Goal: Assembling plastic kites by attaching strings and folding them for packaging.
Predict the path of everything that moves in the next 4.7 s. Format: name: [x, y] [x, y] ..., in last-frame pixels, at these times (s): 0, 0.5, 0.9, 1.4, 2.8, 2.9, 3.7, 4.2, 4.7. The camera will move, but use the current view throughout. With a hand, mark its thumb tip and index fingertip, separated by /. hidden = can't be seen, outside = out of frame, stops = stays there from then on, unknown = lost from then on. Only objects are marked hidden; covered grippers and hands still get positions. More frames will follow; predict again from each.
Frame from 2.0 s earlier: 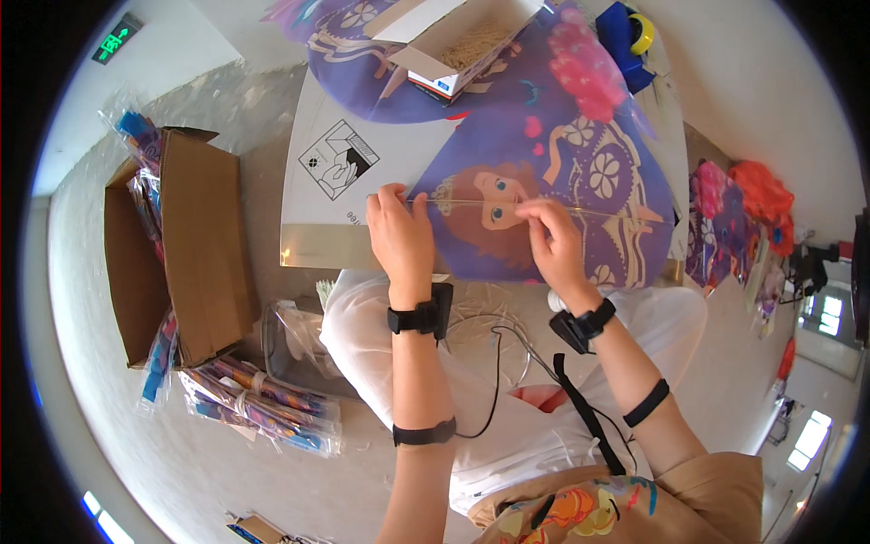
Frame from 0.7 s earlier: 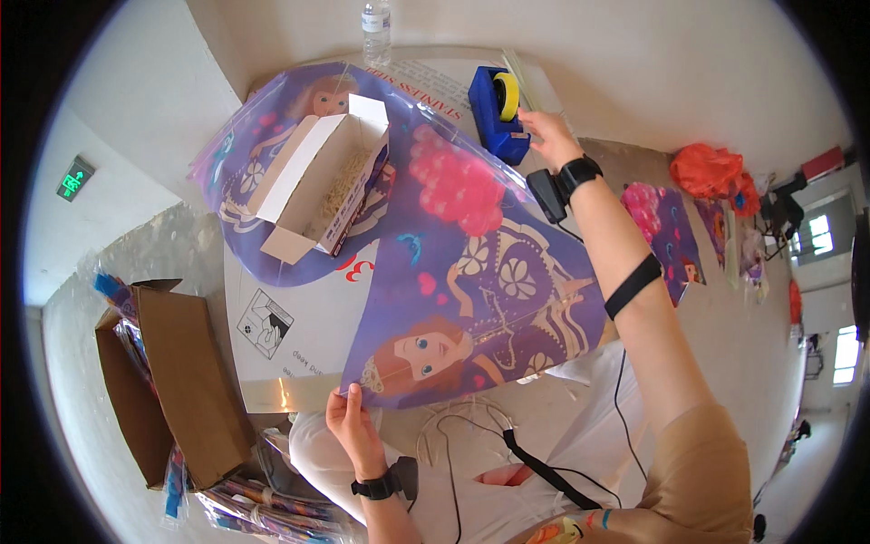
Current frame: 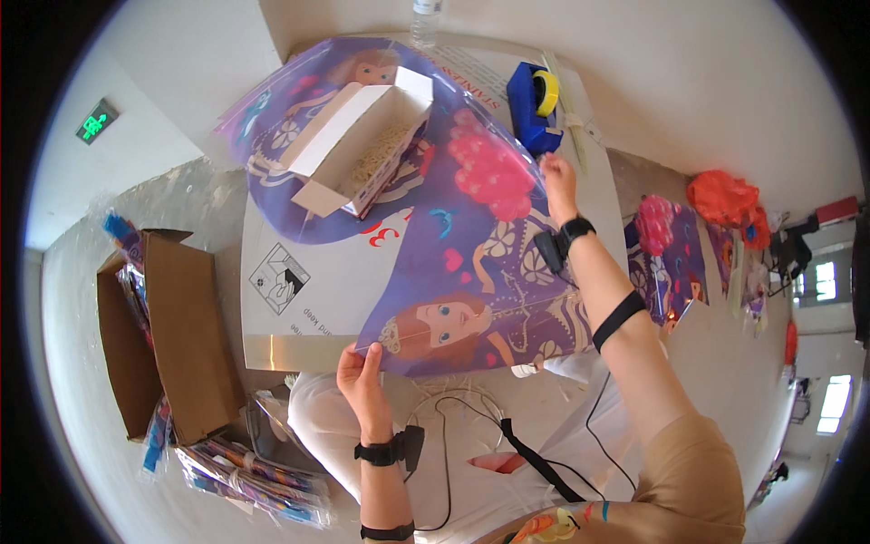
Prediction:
purple princess kite sheet: [483, 279] [475, 281] [459, 297] [497, 397] [647, 519] [642, 516] [651, 531] [658, 522] [639, 477]
small piece of clear tape: [541, 160] [397, 350] [394, 353] [537, 432] [692, 535] [700, 519] [678, 518] [684, 517] hidden
left hand: [375, 345]/[371, 343] [382, 349]/[373, 336] [407, 346]/[404, 339] [435, 420]/[424, 411] [666, 500]/[681, 485] [659, 500]/[673, 486] [632, 521]/[661, 495] [631, 514]/[655, 493] [619, 480]/[635, 463]
right hand: [539, 160]/[541, 161] [405, 351]/[409, 344] [404, 354]/[398, 338] [557, 430]/[581, 378] [697, 536]/[775, 429] [702, 532]/[780, 407] [689, 517]/[747, 432] [696, 516]/[740, 442] [709, 529]/[749, 467]

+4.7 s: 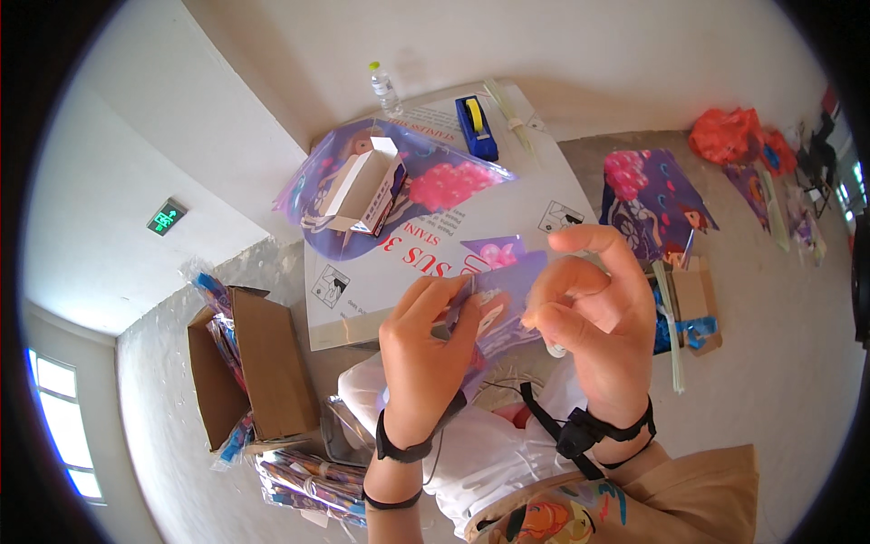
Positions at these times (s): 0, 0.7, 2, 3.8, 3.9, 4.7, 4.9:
purple princess kite sheet: [496, 306] [487, 300] [487, 303] [418, 236] [417, 236] [425, 288] [428, 294]
left hand: [467, 302]/[465, 280] [468, 308]/[467, 282] [463, 316]/[474, 287] [379, 311]/[385, 295] [387, 321]/[392, 306] [494, 371]/[498, 367] [500, 375]/[504, 371]
right hand: [530, 315]/[544, 239] [509, 318]/[546, 216] [494, 301]/[518, 227] [568, 329]/[576, 325] [555, 335]/[560, 332] [518, 387]/[512, 379] [527, 388]/[520, 382]

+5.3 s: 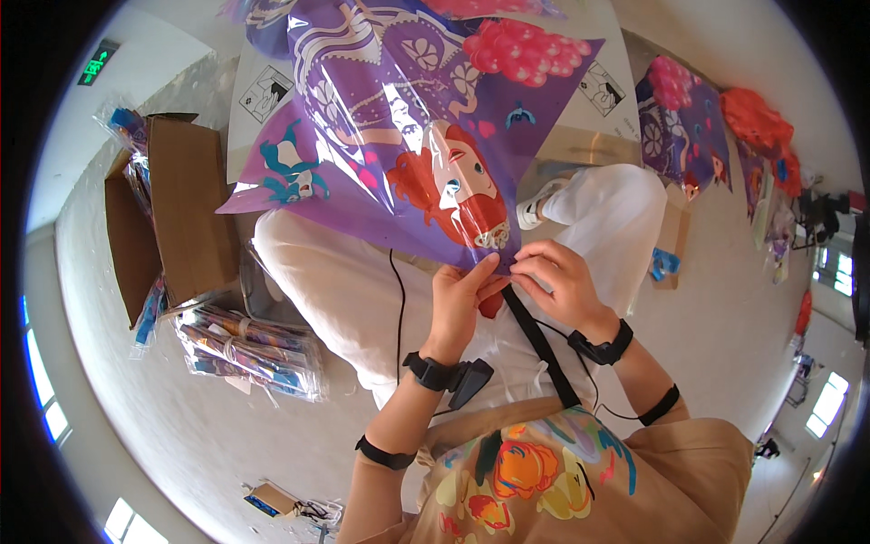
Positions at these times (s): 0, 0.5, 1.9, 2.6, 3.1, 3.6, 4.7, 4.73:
purple princess kite sheet: [415, 116] [409, 116] [398, 111] [392, 105] [389, 108] [401, 95] [414, 98] [413, 98]
small piece of clear tape: hidden hidden hidden outside outside [515, 247] [502, 252] [502, 253]
left hand: [490, 256]/[494, 252] [491, 256]/[496, 256] [494, 250]/[495, 250] [493, 249]/[493, 248] [484, 241]/[490, 240] [482, 228]/[494, 232] stops
right hand: [520, 279]/[521, 271] [514, 268]/[519, 258] outside outside outside [524, 246]/[522, 231] [509, 252]/[526, 233] [509, 252]/[527, 234]

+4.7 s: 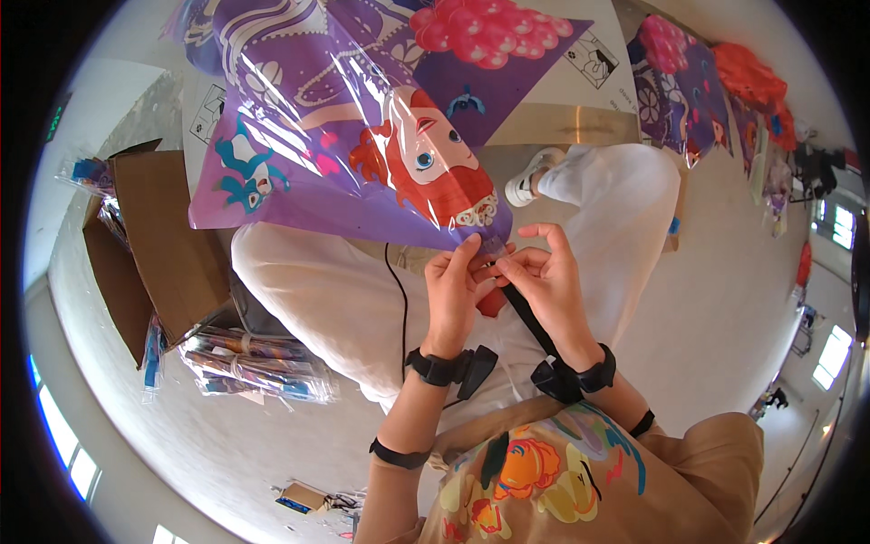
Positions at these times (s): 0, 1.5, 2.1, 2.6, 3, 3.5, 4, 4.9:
purple princess kite sheet: [374, 95] [369, 89] [379, 96] [380, 92] [412, 96] [623, 168] [473, 91] [466, 33]
left hand: [469, 234]/[490, 238] [474, 240]/[476, 241] [486, 246]/[483, 236] [473, 246]/[475, 239] [493, 283]/[460, 265] [627, 334]/[770, 273] outside outside
right hand: [502, 258]/[520, 233] [508, 276]/[503, 284] [512, 259]/[508, 269] [507, 250]/[509, 260] [565, 274]/[570, 224] [681, 254]/[790, 189] [545, 129]/[579, 79] [561, 63]/[568, 54]

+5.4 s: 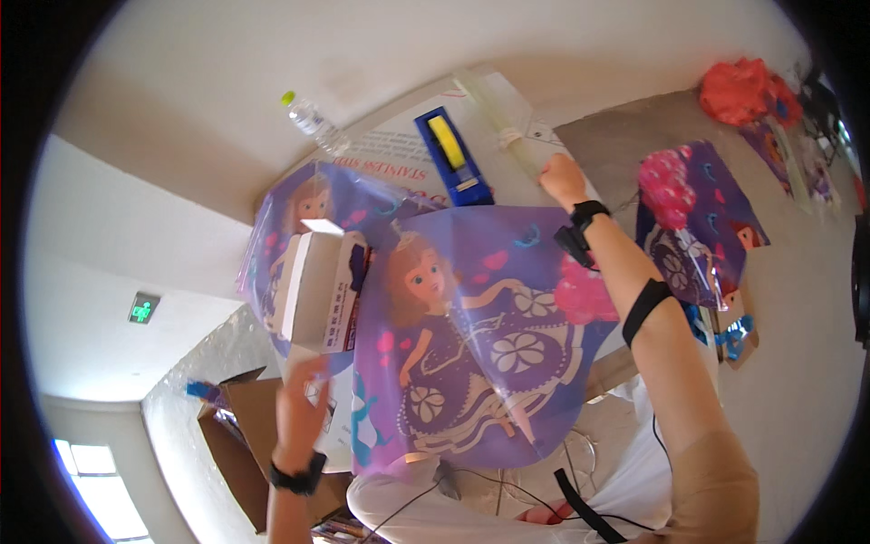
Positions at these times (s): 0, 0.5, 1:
thin white kite rod: hidden [542, 162] [579, 220]
left hand: [327, 382]/[326, 361] [334, 309]/[333, 308] [344, 317]/[348, 309]
right hand: [543, 171]/[549, 171] [551, 169]/[555, 178] [624, 287]/[628, 305]

